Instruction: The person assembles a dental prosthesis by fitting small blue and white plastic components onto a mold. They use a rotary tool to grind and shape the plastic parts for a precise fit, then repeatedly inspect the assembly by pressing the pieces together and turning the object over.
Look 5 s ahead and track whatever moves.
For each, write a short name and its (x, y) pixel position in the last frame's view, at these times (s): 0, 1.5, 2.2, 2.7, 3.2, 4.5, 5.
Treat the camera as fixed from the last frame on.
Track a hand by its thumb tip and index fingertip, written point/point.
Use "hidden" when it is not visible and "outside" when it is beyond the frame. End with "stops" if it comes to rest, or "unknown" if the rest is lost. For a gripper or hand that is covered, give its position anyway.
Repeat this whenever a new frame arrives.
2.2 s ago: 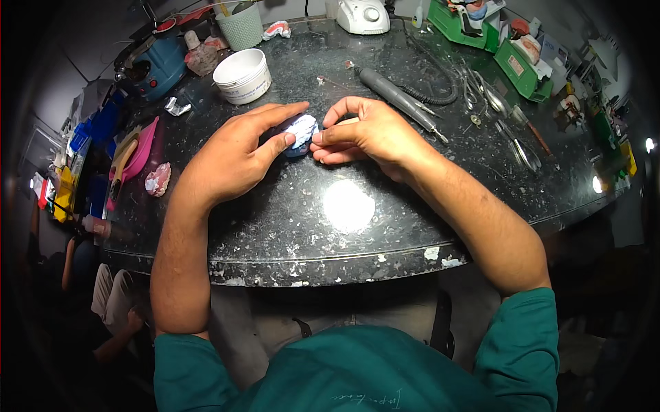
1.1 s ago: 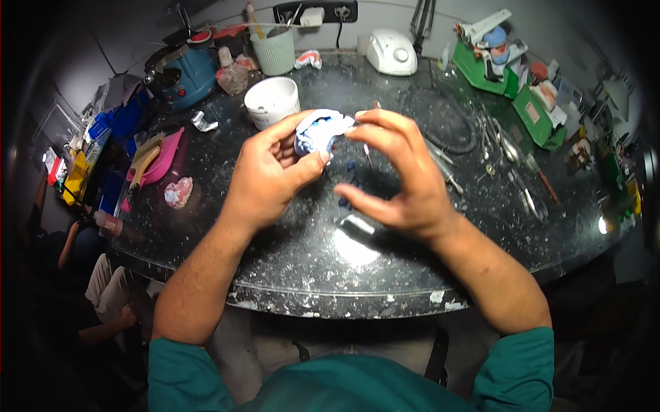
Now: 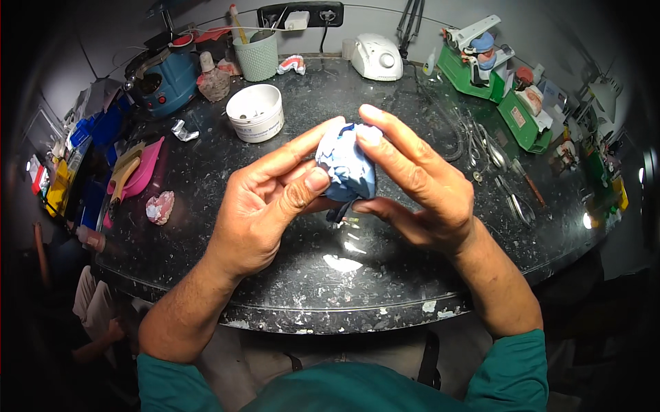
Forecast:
blue lower dental cast with pink partial denture: (357, 171) (363, 166) (404, 113) (338, 203) (319, 197) (297, 208) (301, 213)
blue upper dental cast: (332, 154) (334, 154) (299, 158) hidden hidden hidden hidden
gray rotary handpiece: (419, 165) (419, 165) (419, 165) (419, 165) (405, 151) (413, 298) (414, 297)
right hand: (364, 199)/(360, 136) (368, 203)/(362, 138) (399, 132)/(415, 81) (334, 249)/(357, 172) (398, 159)/(423, 168) (355, 289)/(358, 261) (354, 291)/(356, 263)

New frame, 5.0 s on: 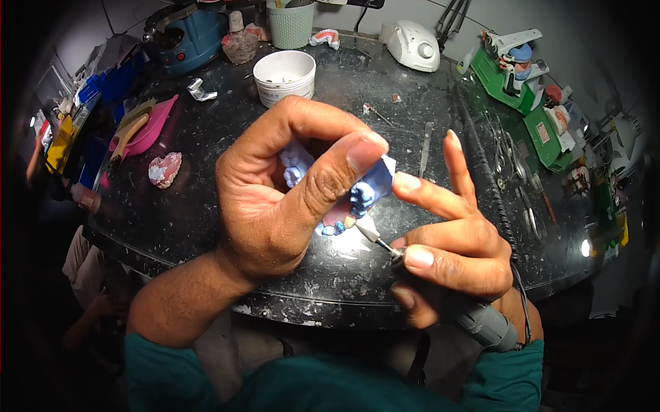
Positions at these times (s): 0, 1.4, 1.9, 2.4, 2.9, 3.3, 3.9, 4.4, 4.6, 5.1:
blue lower dental cast with pink partial denture: (346, 196) (347, 201) (326, 187) (325, 187) (326, 186) (346, 188) stops
left hand: (362, 157)/(357, 149) (366, 168)/(357, 153) (367, 160)/(316, 173) (367, 164)/(317, 178) (369, 161)/(310, 174) (362, 137)/(317, 163) (362, 140)/(313, 168) unknown
right hand: (388, 291)/(407, 263) (387, 296)/(412, 268) (383, 289)/(404, 252) (383, 287)/(404, 250) (387, 288)/(417, 249) (389, 289)/(414, 255) stops

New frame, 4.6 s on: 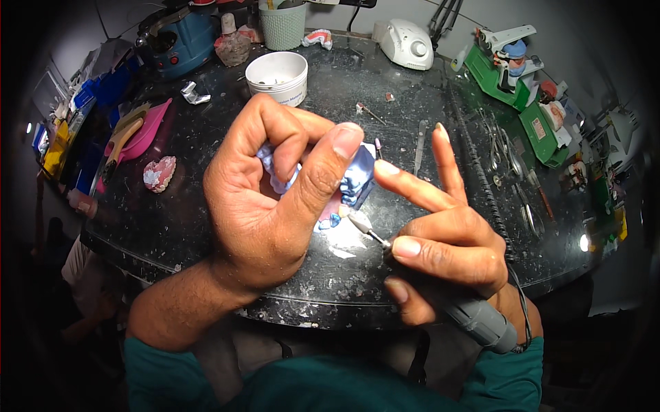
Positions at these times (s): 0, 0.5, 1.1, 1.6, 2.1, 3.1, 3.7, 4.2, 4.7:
blue lower dental cast with pink partial denture: (338, 188) (339, 189) (346, 193) (345, 192) (348, 192) (317, 161) (371, 174) (427, 122) (404, 133)
blue upper dental cast: hidden hidden hidden hidden hidden hidden (330, 149) (322, 154) (337, 113)
gray rotary handpiece: (457, 303) (458, 303) (460, 304) (462, 303) (465, 304) (451, 128) (467, 131) stops
left hand: (347, 141)/(301, 169) (349, 141)/(303, 169) (348, 148)/(302, 176) (350, 146)/(304, 176) (350, 148)/(304, 176) (319, 101)/(298, 152) (329, 108)/(396, 159) (308, 170)/(344, 131) (329, 112)/(339, 92)
right hand: (381, 288)/(402, 255) (381, 288)/(404, 254) (382, 290)/(405, 256) (386, 288)/(408, 253) (388, 294)/(414, 250) (446, 141)/(468, 155) (362, 190)/(363, 133) (452, 116)/(415, 114) (383, 179)/(422, 95)

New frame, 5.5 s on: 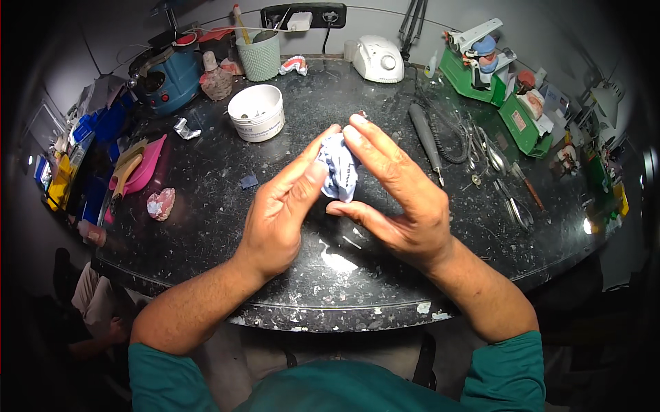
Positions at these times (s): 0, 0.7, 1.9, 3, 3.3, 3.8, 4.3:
blue lower dental cast with pink partial denture: (344, 171) (360, 219) (371, 235) (370, 233) (363, 219) (348, 244) (346, 253)
blue upper dental cast: (329, 165) (355, 186) (364, 202) (363, 198) (361, 189) (348, 204) (348, 214)
left hand: (325, 172)/(331, 134) (325, 224)/(340, 158) (348, 258)/(341, 174) (354, 258)/(340, 178) (340, 245)/(341, 160) (348, 270)/(311, 170) (330, 307)/(320, 180)
right hand: (341, 210)/(350, 137) (359, 241)/(372, 159) (376, 291)/(373, 162) (359, 285)/(374, 167) (360, 267)/(378, 147) (359, 270)/(389, 175) (357, 277)/(384, 185)

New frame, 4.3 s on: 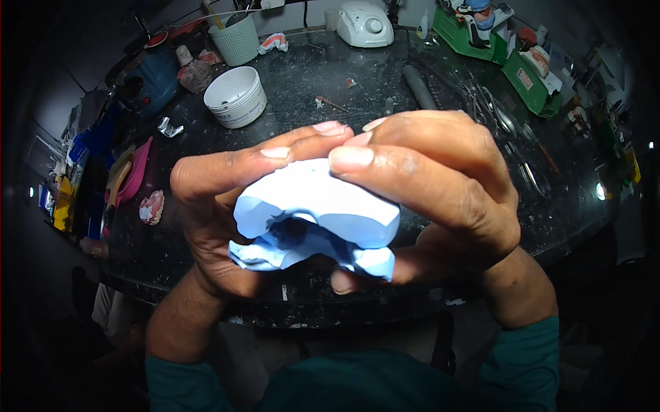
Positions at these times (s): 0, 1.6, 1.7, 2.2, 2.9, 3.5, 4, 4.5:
blue lower dental cast with pink partial denture: (312, 252) (322, 172) (335, 184) (335, 213) (332, 204) (337, 216) (333, 214) (330, 206)
blue upper dental cast: (317, 201) (305, 145) (319, 149) (334, 179) (328, 171) (321, 183) (315, 181) (326, 172)
left hand: (307, 313)/(270, 165) (335, 206)/(303, 117) (353, 239)/(302, 115) (328, 243)/(332, 146) (315, 225)/(326, 139) (330, 238)/(317, 138) (332, 246)/(315, 139) (321, 226)/(326, 144)
right hand: (337, 277)/(345, 161) (344, 182)/(316, 157) (349, 188)/(344, 161) (332, 217)/(348, 204) (335, 205)/(351, 185) (328, 231)/(364, 171) (327, 241)/(363, 169) (332, 215)/(364, 171)

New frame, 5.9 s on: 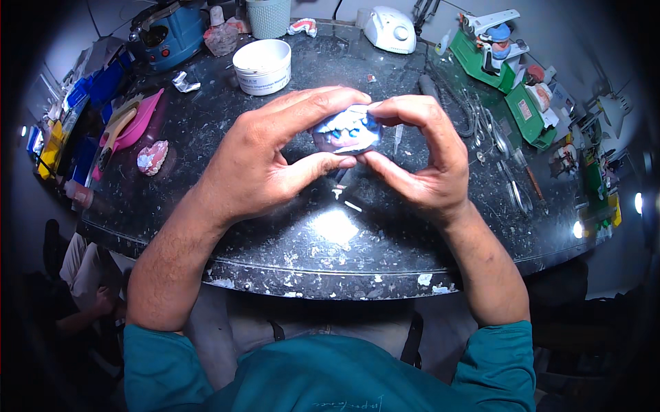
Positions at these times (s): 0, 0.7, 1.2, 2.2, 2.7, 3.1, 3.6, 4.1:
blue lower dental cast with pink partial denture: (348, 139) (344, 129) (375, 150) (366, 141) (379, 121) (356, 132) (355, 149) (353, 150)
blue upper dental cast: (343, 119) (332, 111) (368, 115) (360, 106) (328, 135) (321, 137) hidden hidden
left hand: (342, 160)/(358, 98) (352, 137)/(352, 97) (315, 152)/(350, 76) (318, 125)/(348, 77) (328, 130)/(331, 100) (334, 147)/(348, 112) (336, 164)/(357, 127) (332, 164)/(357, 124)
right hand: (367, 155)/(379, 109) (353, 163)/(364, 103) (371, 159)/(401, 131) (369, 159)/(396, 119) (365, 155)/(403, 104) (370, 156)/(381, 117) (370, 158)/(381, 127) (370, 163)/(386, 134)

